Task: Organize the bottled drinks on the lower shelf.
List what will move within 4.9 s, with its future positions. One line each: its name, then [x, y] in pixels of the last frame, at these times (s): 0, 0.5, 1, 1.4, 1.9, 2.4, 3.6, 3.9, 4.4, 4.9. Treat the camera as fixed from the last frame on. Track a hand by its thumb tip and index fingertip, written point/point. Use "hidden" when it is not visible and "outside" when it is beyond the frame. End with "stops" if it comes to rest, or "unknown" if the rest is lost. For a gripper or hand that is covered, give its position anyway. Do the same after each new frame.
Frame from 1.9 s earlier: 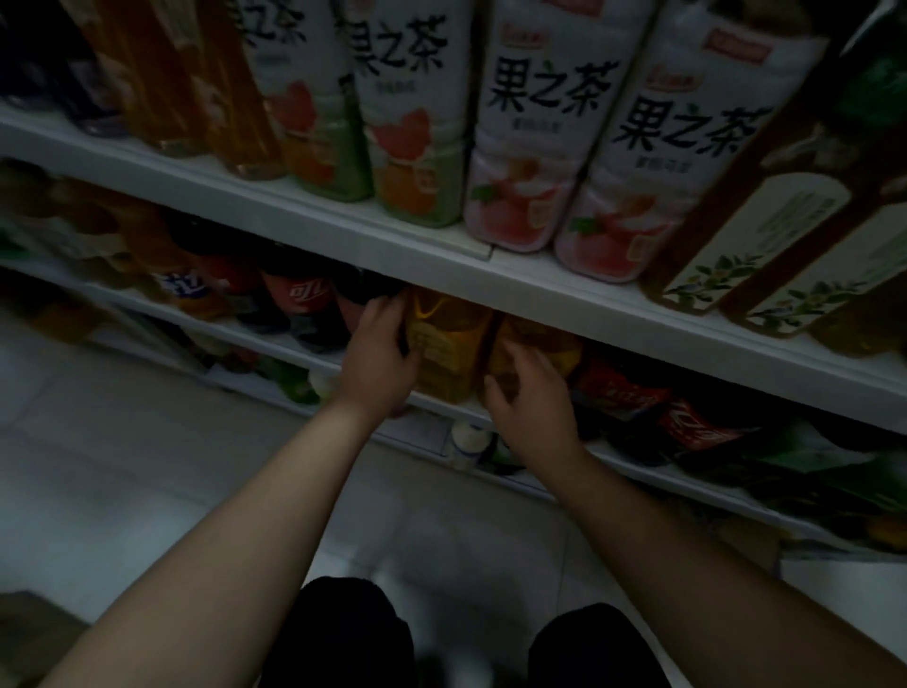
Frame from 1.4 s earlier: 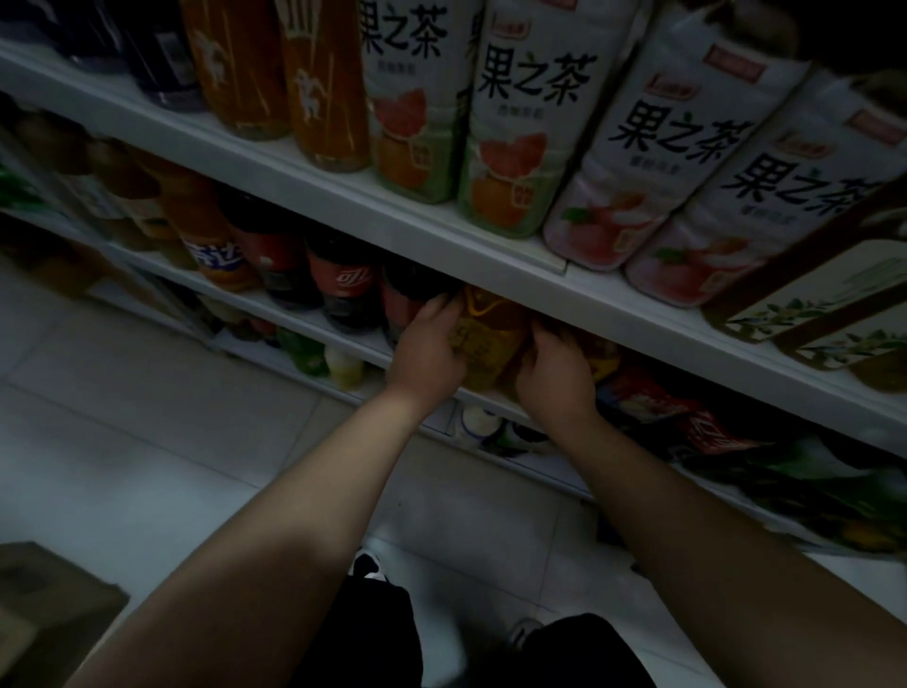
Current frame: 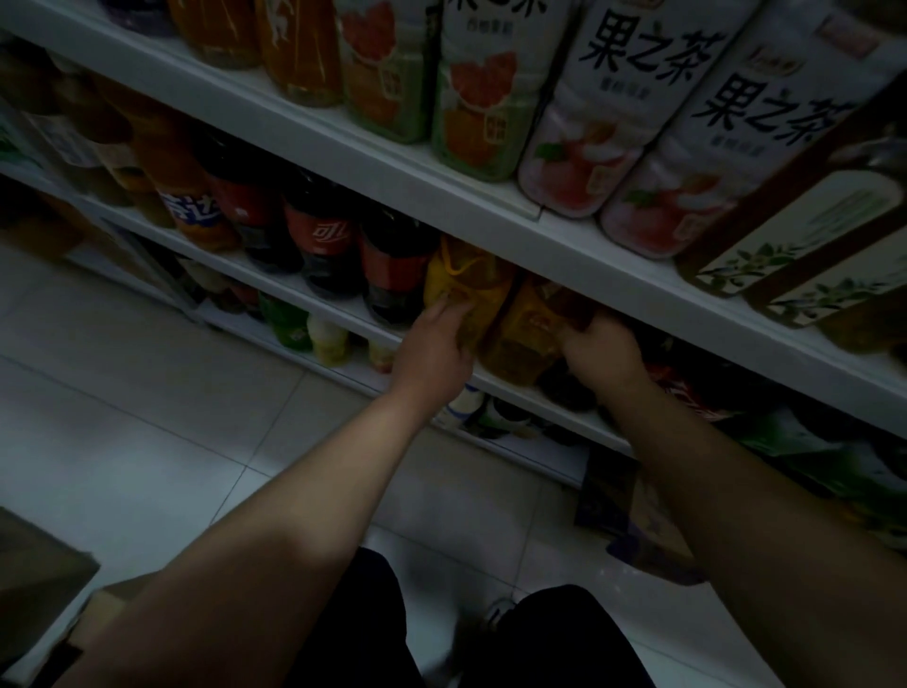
yellow drink jug: [536, 332] [542, 332] [544, 326] [527, 320] [511, 306] stops
red-label cola bottle: [395, 267] [395, 267] [395, 267] [395, 267] [385, 253] [382, 257] [376, 264] [383, 267] stops
left hand: [461, 343]/[469, 296] [485, 357]/[485, 331] [519, 374]/[518, 328] [476, 356]/[484, 329] [363, 237]/[366, 209] [349, 241]/[355, 190] [330, 266]/[346, 198] [336, 301]/[351, 244] [353, 301]/[364, 246] [364, 304]/[358, 238]
right hand: [551, 324]/[567, 320] [521, 355]/[565, 310] [532, 326]/[570, 278] [545, 360]/[568, 333] [368, 234]/[397, 202] [386, 220]/[418, 217] [366, 222]/[397, 236] [387, 251]/[412, 233] [406, 241]/[406, 254] [390, 231]/[417, 225]

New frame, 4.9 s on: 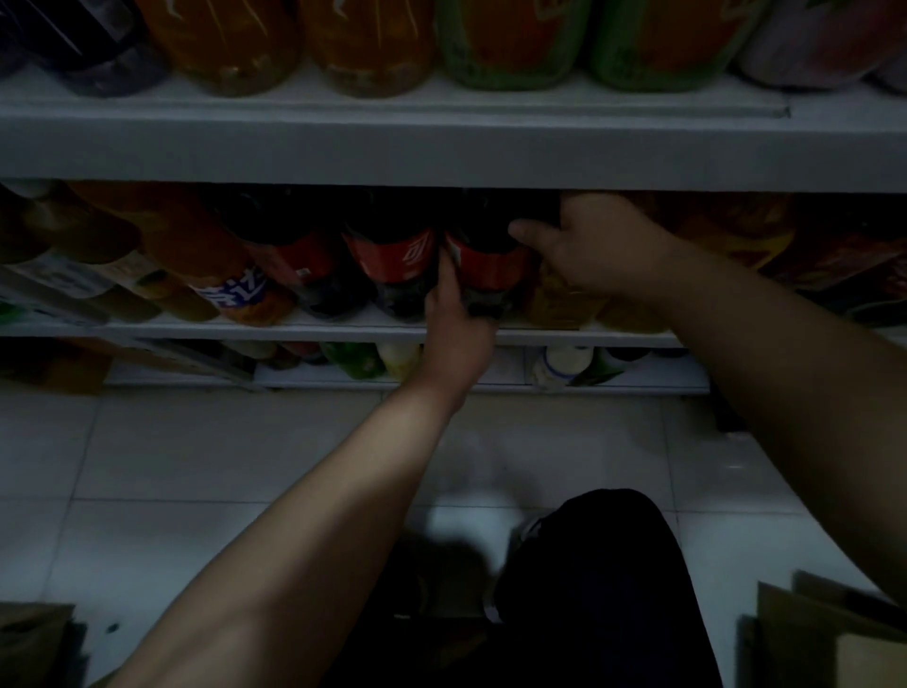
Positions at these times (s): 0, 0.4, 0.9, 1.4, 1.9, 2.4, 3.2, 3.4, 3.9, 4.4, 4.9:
left hand: [490, 316]/[446, 241] [499, 327]/[453, 248] [485, 322]/[448, 249] [419, 302]/[422, 262] [424, 207]/[378, 199] [420, 210]/[360, 175] [429, 206]/[372, 204] [412, 208]/[373, 160] [268, 265]/[248, 218] [245, 222]/[233, 206] [264, 207]/[225, 211]
right hand: [511, 218]/[524, 193] [515, 198]/[520, 201] [501, 196]/[518, 188] [491, 202]/[520, 223] [386, 343]/[405, 313] [399, 323]/[421, 308] [359, 283]/[435, 281] [361, 287]/[428, 281] [327, 319]/[365, 307] [273, 325]/[319, 265] [291, 333]/[342, 259]

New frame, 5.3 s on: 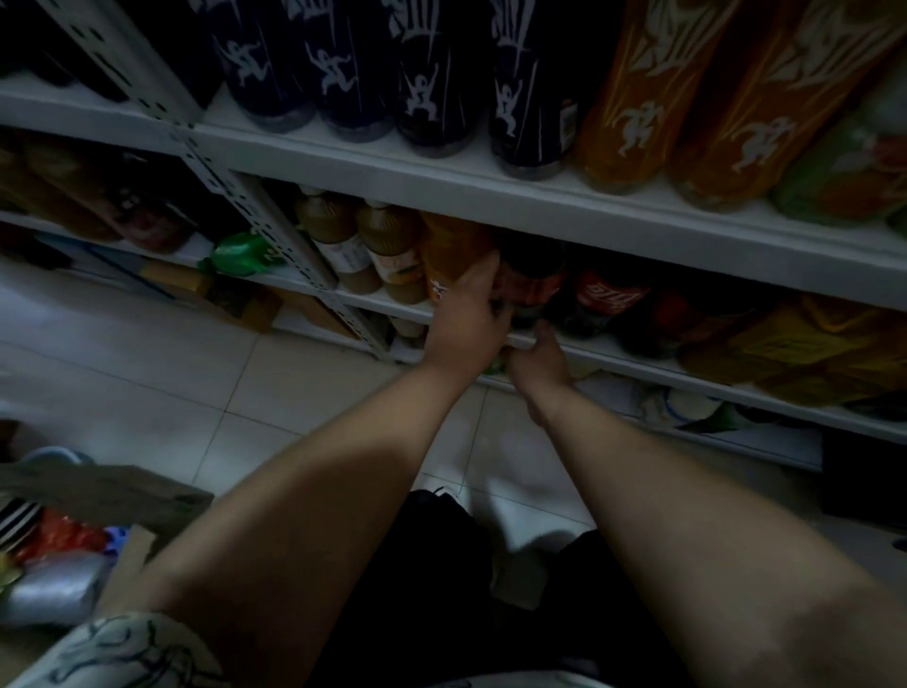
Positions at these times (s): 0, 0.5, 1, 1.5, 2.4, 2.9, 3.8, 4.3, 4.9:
orange Fanta bottle: [452, 255] [452, 255] [446, 266] [450, 268] [449, 267] [444, 264] [417, 281] stops
yellow-label juice bottle: [394, 252] [394, 252] [394, 252] [394, 252] [394, 252] [394, 252] [375, 251] [390, 253] [387, 259]
left hand: [505, 305]/[500, 256] [376, 324]/[374, 327] [408, 257]/[415, 230] [421, 267]/[443, 238] [429, 243]/[441, 223] [431, 256]/[441, 221] [284, 232]/[289, 190] [293, 239]/[301, 198] [294, 248]/[307, 199]
right hand: [495, 337]/[534, 309] [444, 297]/[449, 298] [421, 255]/[454, 239] [418, 279]/[462, 224] [417, 240]/[452, 221] [415, 275]/[462, 228] [359, 216]/[366, 233] [362, 205]/[384, 204] [339, 190]/[374, 175]

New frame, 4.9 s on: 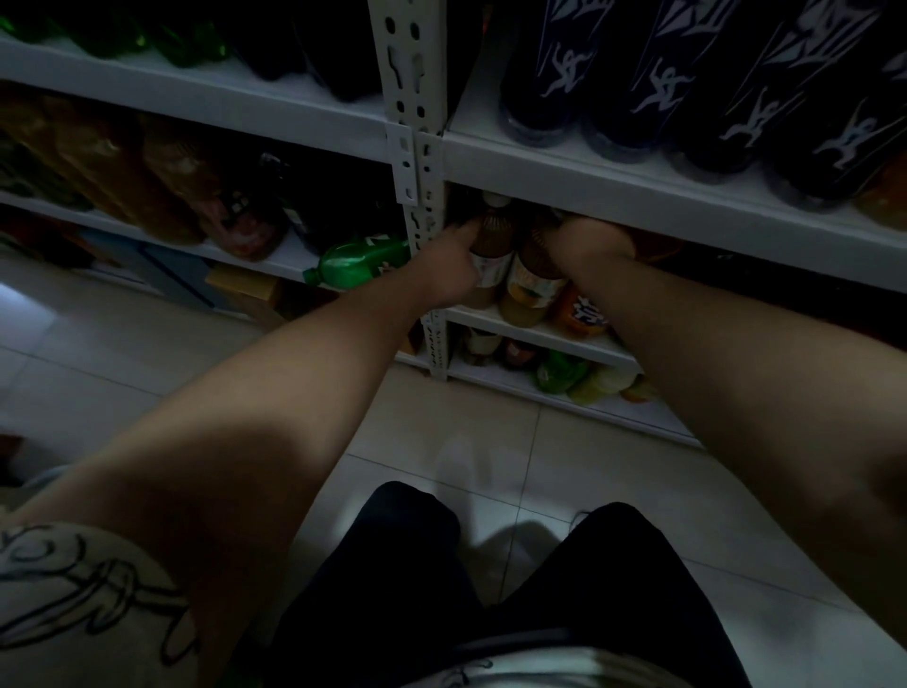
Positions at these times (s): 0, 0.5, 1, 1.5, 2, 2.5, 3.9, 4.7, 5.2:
yellow-label juice bottle: [536, 278] [537, 277] [540, 276] [538, 273] [531, 266] hidden [442, 179] stops
purple grape soda bottle: [340, 45] [340, 45] [340, 45] [340, 45] [340, 45] [340, 45] outside outside outside
purple grape soda bottle: [262, 35] [262, 35] [262, 35] [262, 35] [262, 35] [262, 35] [262, 35] outside outside
left hand: [475, 264]/[484, 215] [483, 245]/[481, 235] [517, 238]/[480, 223] [489, 244]/[473, 223] [475, 244]/[462, 230] [295, 108]/[299, 87] outside outside outside
right hand: [531, 207]/[551, 193] [549, 228]/[553, 233] [553, 225]/[554, 222] [561, 231]/[567, 243] [557, 246]/[568, 221] [321, 75]/[314, 28] outside outside [190, 15]/outside

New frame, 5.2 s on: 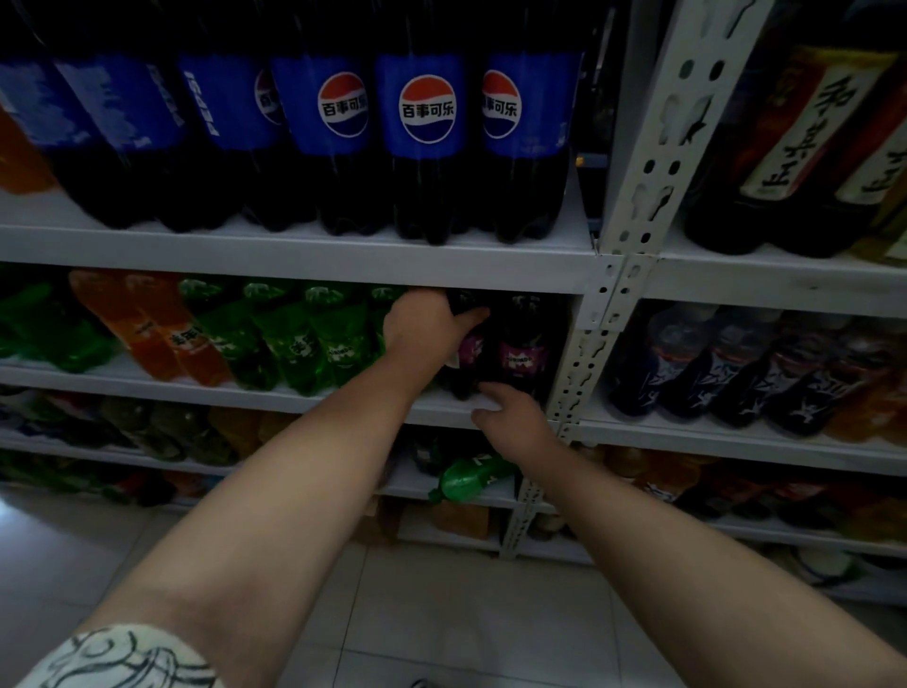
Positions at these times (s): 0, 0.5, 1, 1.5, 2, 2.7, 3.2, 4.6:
left hand: [490, 306]/[451, 309] [479, 311]/[458, 318] [467, 296]/[453, 299] [483, 299]/[452, 315] [468, 303]/[449, 312] [480, 313]/[454, 296] [465, 310]/[445, 299] [465, 323]/[451, 302]
right hand: [473, 406]/[481, 376] [505, 392]/[507, 377] [510, 355]/[555, 323] [504, 355]/[543, 337] [506, 369]/[546, 346] [511, 380]/[543, 362] [493, 377]/[545, 364] [474, 373]/[540, 364]

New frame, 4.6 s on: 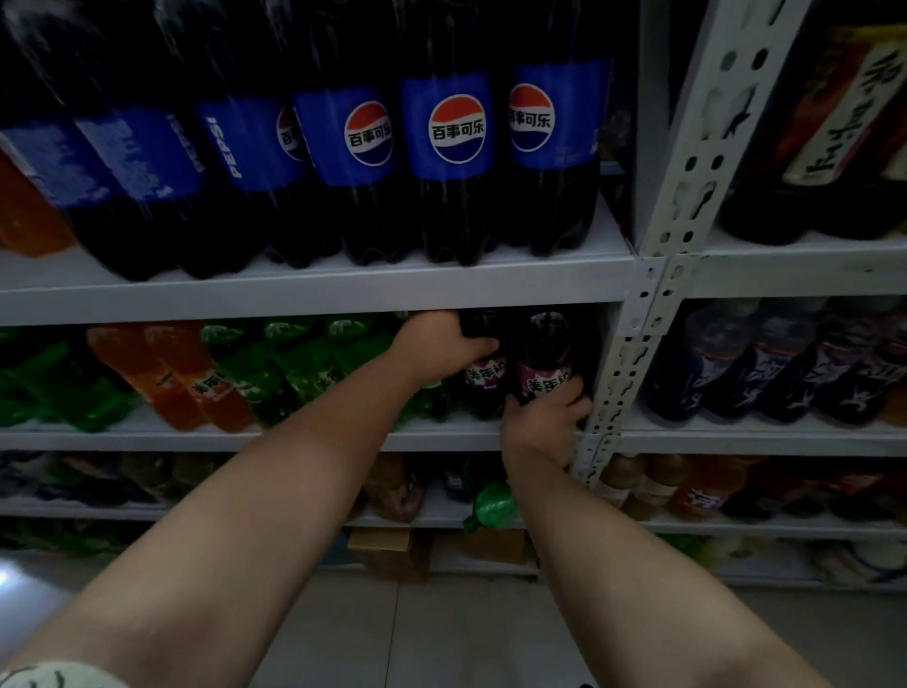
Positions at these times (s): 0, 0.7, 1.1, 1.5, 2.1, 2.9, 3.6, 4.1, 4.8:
large Pepsi bottle: [556, 116] [556, 116] [556, 116] [562, 106] [564, 102] [558, 88] [553, 45] stops
large Pepsi bottle: [451, 128] [451, 128] [451, 128] [450, 126] [452, 123] [447, 118] [446, 110] stops
left hand: [498, 341]/[480, 322] [488, 342]/[469, 305] [484, 354]/[470, 323] [484, 194]/[418, 143] [475, 189]/[388, 109] [473, 230]/[405, 152] [439, 212]/[371, 163] [404, 213]/[303, 160] [406, 229]/[308, 197]
right hand: [509, 393]/[576, 377] [509, 401]/[578, 373] [552, 335]/[571, 305] [498, 183]/[616, 72] [519, 195]/[596, 92] [523, 205]/[574, 105] [536, 203]/[599, 115] [458, 218]/[463, 175] outside

